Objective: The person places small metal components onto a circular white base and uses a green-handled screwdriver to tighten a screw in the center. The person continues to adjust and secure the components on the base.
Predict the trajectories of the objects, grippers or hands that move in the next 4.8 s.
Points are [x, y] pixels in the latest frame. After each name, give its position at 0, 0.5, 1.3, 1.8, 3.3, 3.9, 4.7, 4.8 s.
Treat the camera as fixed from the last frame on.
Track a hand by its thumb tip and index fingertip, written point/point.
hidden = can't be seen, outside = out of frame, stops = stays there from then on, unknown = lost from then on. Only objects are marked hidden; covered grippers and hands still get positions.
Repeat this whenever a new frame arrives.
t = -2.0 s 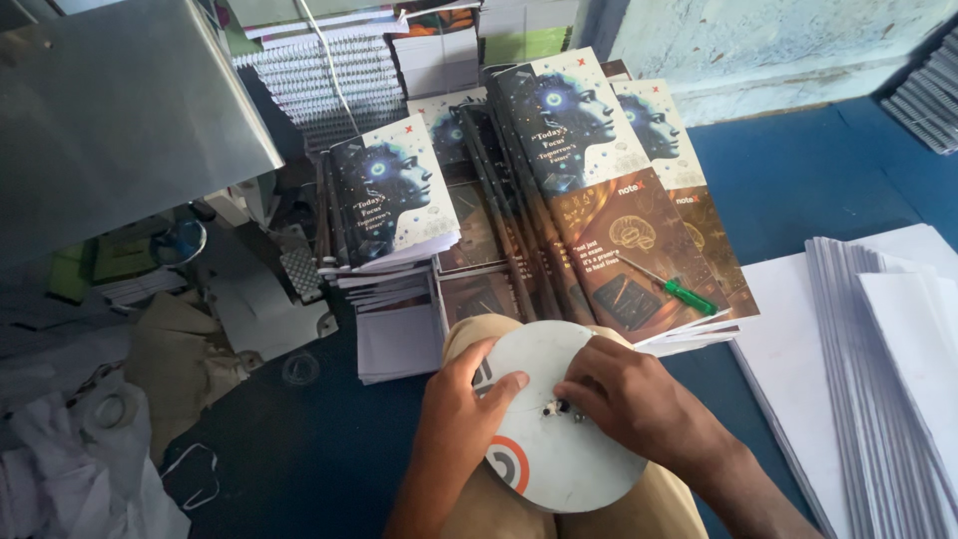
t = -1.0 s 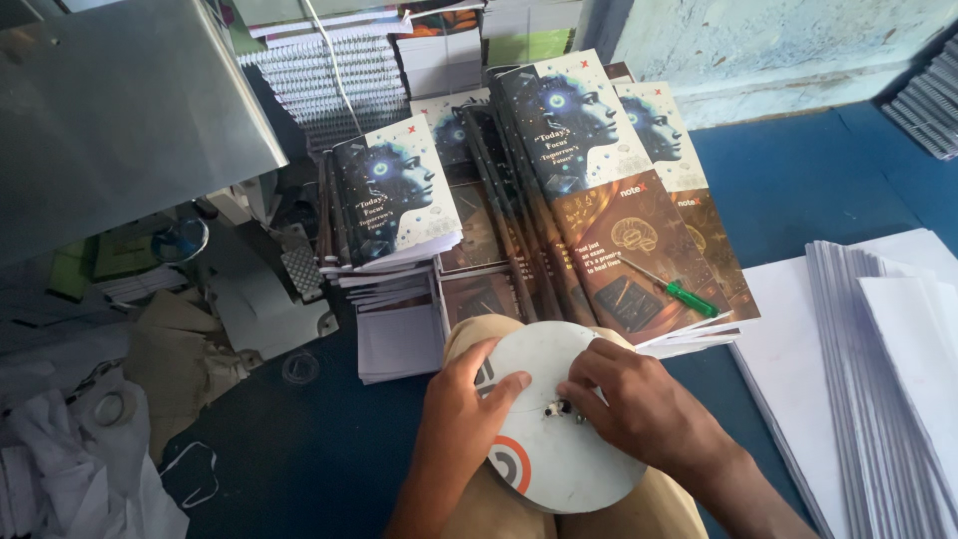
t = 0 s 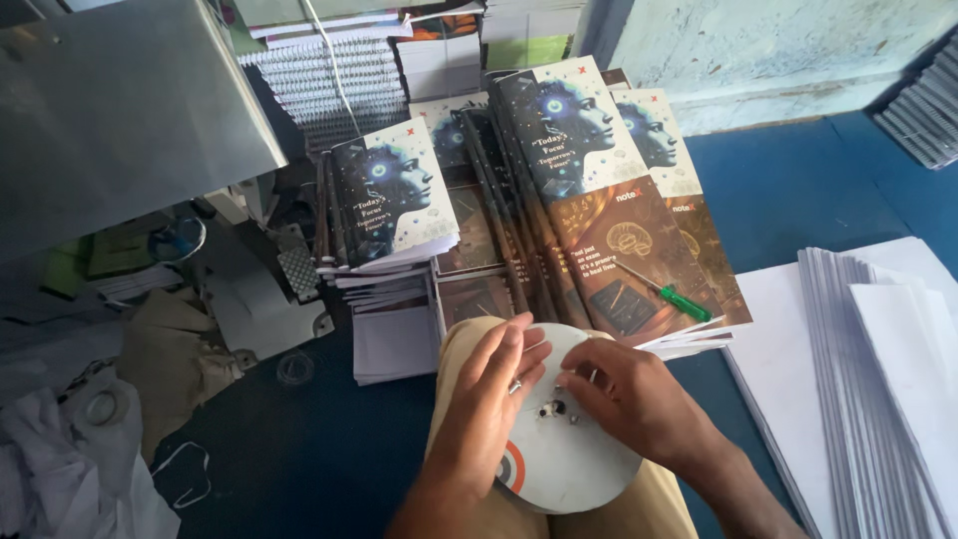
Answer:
left hand: [503, 333]/[534, 325] [490, 329]/[539, 313] [524, 404]/[479, 338] [523, 412]/[479, 352] [526, 410]/[483, 350] [526, 410]/[485, 351] [504, 395]/[489, 352] [504, 397]/[489, 354]
right hand: [567, 384]/[563, 362] [547, 405]/[535, 378] [561, 415]/[548, 396] [560, 426]/[545, 407] [556, 431]/[547, 416] [545, 419]/[552, 411] [553, 427]/[551, 417] [553, 426]/[552, 418]

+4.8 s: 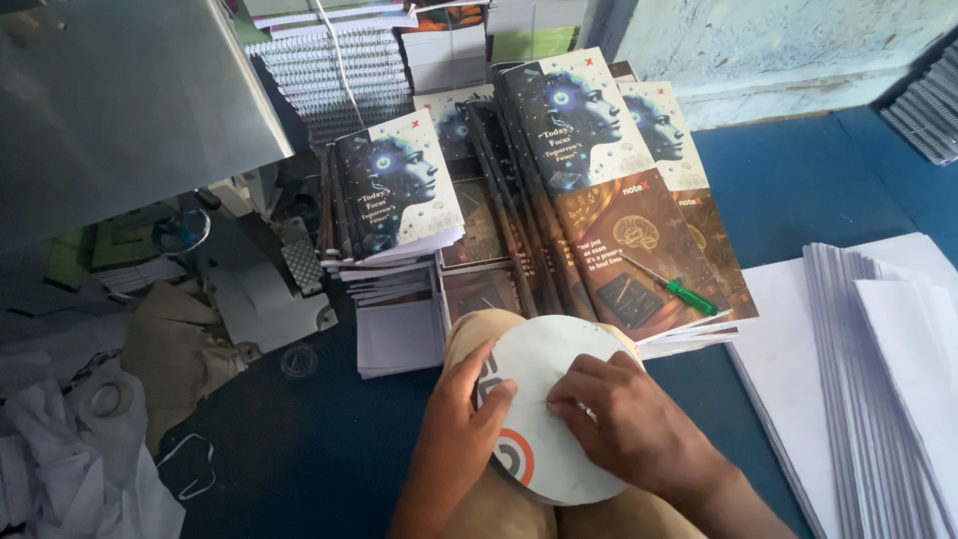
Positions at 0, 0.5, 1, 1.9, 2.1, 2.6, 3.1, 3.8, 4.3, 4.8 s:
green-handled screwdriver: [671, 284] [671, 284] [671, 284] [670, 285] [670, 287] [667, 291] [671, 271] [652, 321] [663, 329] [655, 336]
left hand: [510, 386]/[494, 344] [508, 383]/[491, 342] [517, 386]/[483, 334] [519, 385]/[490, 344] [521, 385]/[494, 344] [521, 386]/[494, 344] [518, 383]/[491, 342] [517, 382]/[488, 337] [528, 368]/[522, 335] [542, 350]/[552, 333]
right hand: [559, 415]/[559, 407] [555, 410]/[555, 402] [604, 370]/[600, 357] [673, 308]/[677, 300] [688, 309]/[699, 295] [684, 304]/[689, 300] [690, 292]/[696, 280] [696, 336]/[683, 310] [718, 326]/[720, 279] [692, 333]/[694, 264]

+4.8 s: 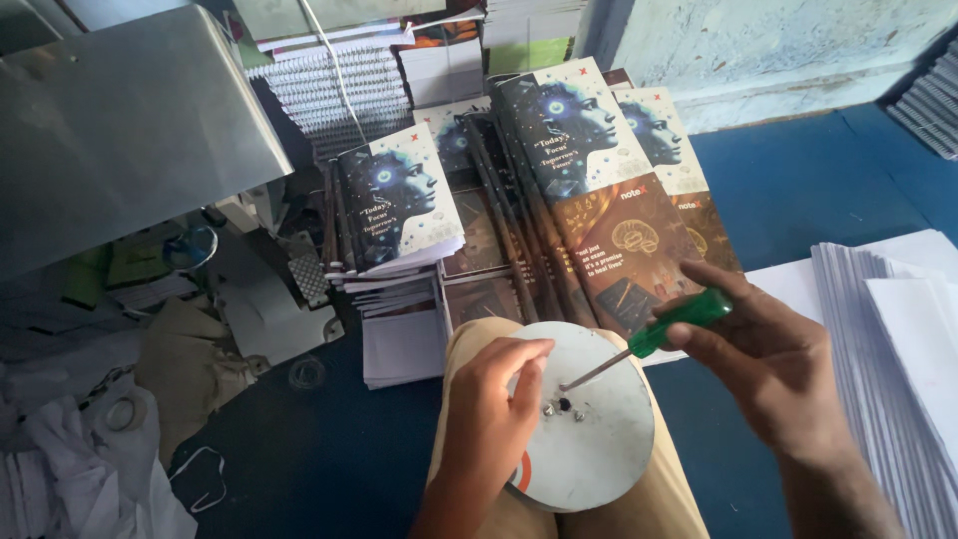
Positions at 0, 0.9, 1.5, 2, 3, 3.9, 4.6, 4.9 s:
green-handled screwdriver: [647, 343] [637, 337] [633, 339] [609, 343] [604, 326] [607, 333] [634, 380] [648, 404]
left hand: [536, 360]/[546, 342] [557, 360]/[564, 350] [552, 365]/[567, 355] [569, 374]/[572, 361] [603, 352]/[592, 320] [610, 352]/[609, 327] [620, 385]/[644, 369] [608, 415]/[634, 407]
right hand: [684, 339]/[684, 271] [668, 335]/[672, 263] [662, 339]/[665, 268] [616, 341]/[623, 286] [572, 343]/[611, 317] [633, 288]/[604, 277] [736, 366]/[668, 413] [729, 486]/[651, 502]

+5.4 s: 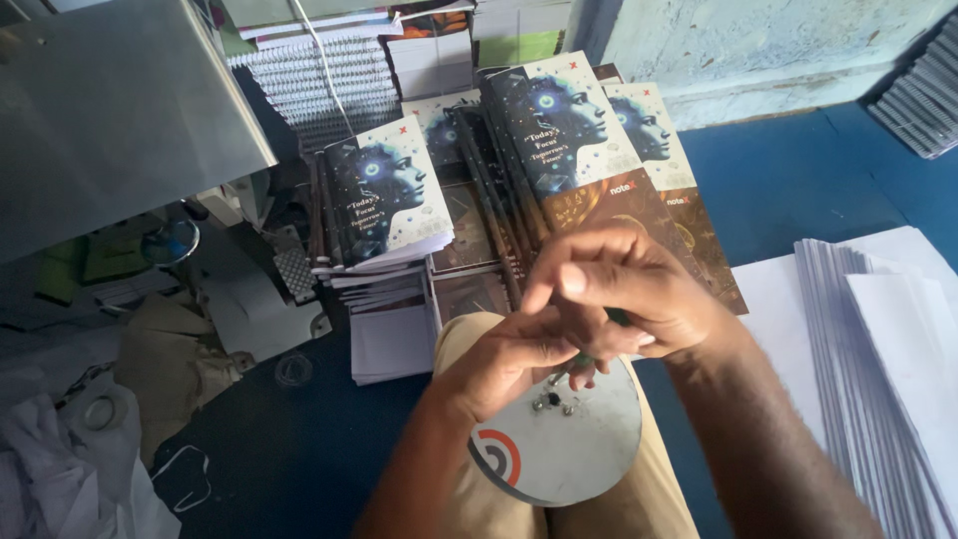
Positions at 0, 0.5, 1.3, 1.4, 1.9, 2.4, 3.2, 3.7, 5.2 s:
green-handled screwdriver: [596, 337] [576, 338] hidden hidden hidden hidden hidden hidden hidden
left hand: [569, 341]/[603, 342] [556, 303]/[584, 323] [561, 292]/[582, 327] [573, 319]/[576, 322] [607, 337]/[595, 351] [609, 321]/[589, 344] [581, 305]/[588, 336] [595, 295]/[618, 286] [618, 325]/[620, 348]
right hand: [574, 270]/[544, 302] [575, 207]/[548, 231] [549, 248]/[522, 277] [536, 264]/[510, 295] [548, 345]/[525, 352] [538, 319]/[512, 340] [562, 220]/[520, 235] [617, 218]/[582, 217] [561, 335]/[526, 339]

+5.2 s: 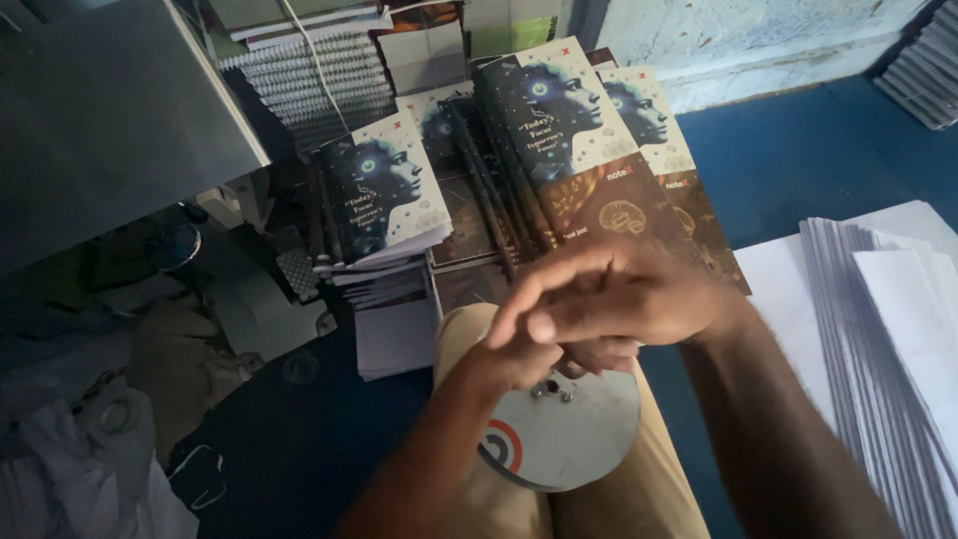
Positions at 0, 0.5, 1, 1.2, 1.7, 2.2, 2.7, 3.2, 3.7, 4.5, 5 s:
left hand: [612, 314]/[615, 337] [611, 356]/[632, 364] [596, 313]/[574, 328] [576, 292]/[577, 309] [577, 284]/[603, 303] [576, 288]/[582, 313] [591, 299]/[567, 322] [607, 323]/[589, 331] [583, 316]/[578, 309] [574, 266]/[594, 303] [568, 288]/[577, 308]
right hand: [548, 327]/[514, 333] [576, 404]/[522, 412] [530, 241]/[488, 250] [538, 218]/[493, 219] [615, 195]/[586, 182] [560, 235]/[524, 235] [517, 282]/[480, 296] [534, 374]/[487, 395] [526, 246]/[479, 257] [622, 195]/[591, 184] [556, 214]/[517, 216]

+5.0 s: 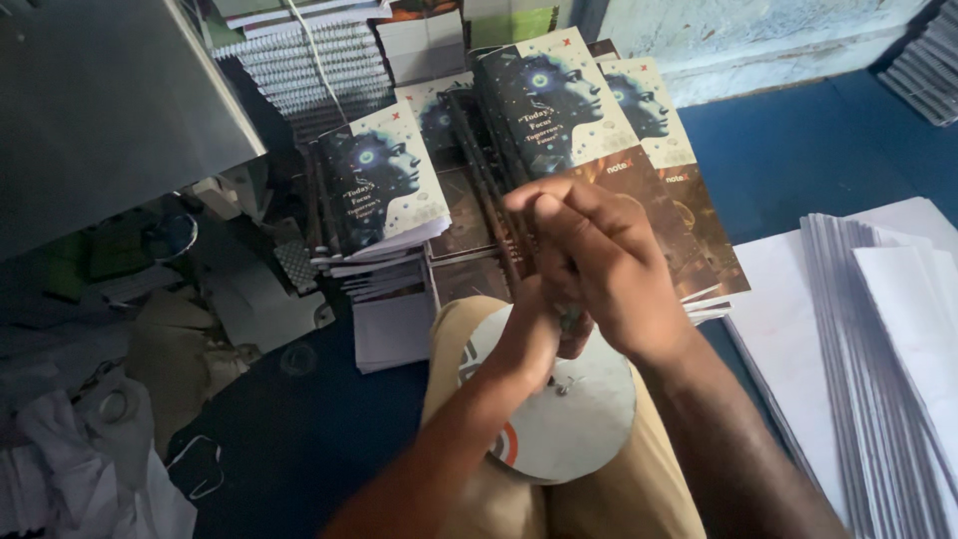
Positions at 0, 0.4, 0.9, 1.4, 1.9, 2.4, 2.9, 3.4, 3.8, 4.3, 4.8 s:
green-handled screwdriver: [569, 322] [570, 322] [571, 323] [573, 323] [564, 316] [557, 311] [558, 325] [559, 340] [559, 352] [558, 341] [563, 314]
left hand: [567, 281]/[575, 301] [583, 308]/[564, 313] [603, 304]/[580, 326] [565, 276]/[581, 309] [582, 329]/[579, 308] [574, 319]/[567, 294] [589, 325]/[582, 318] [577, 347]/[596, 336] [575, 342]/[590, 324] [572, 327]/[588, 311] [580, 329]/[568, 295]
right hand: [554, 204]/[515, 206] [529, 245]/[495, 252] [547, 254]/[512, 294] [586, 176]/[535, 212] [580, 187]/[545, 192] [551, 213]/[533, 188] [544, 232]/[514, 240] [559, 332]/[532, 342] [544, 301]/[514, 328] [558, 192]/[512, 198] [559, 177]/[527, 170]

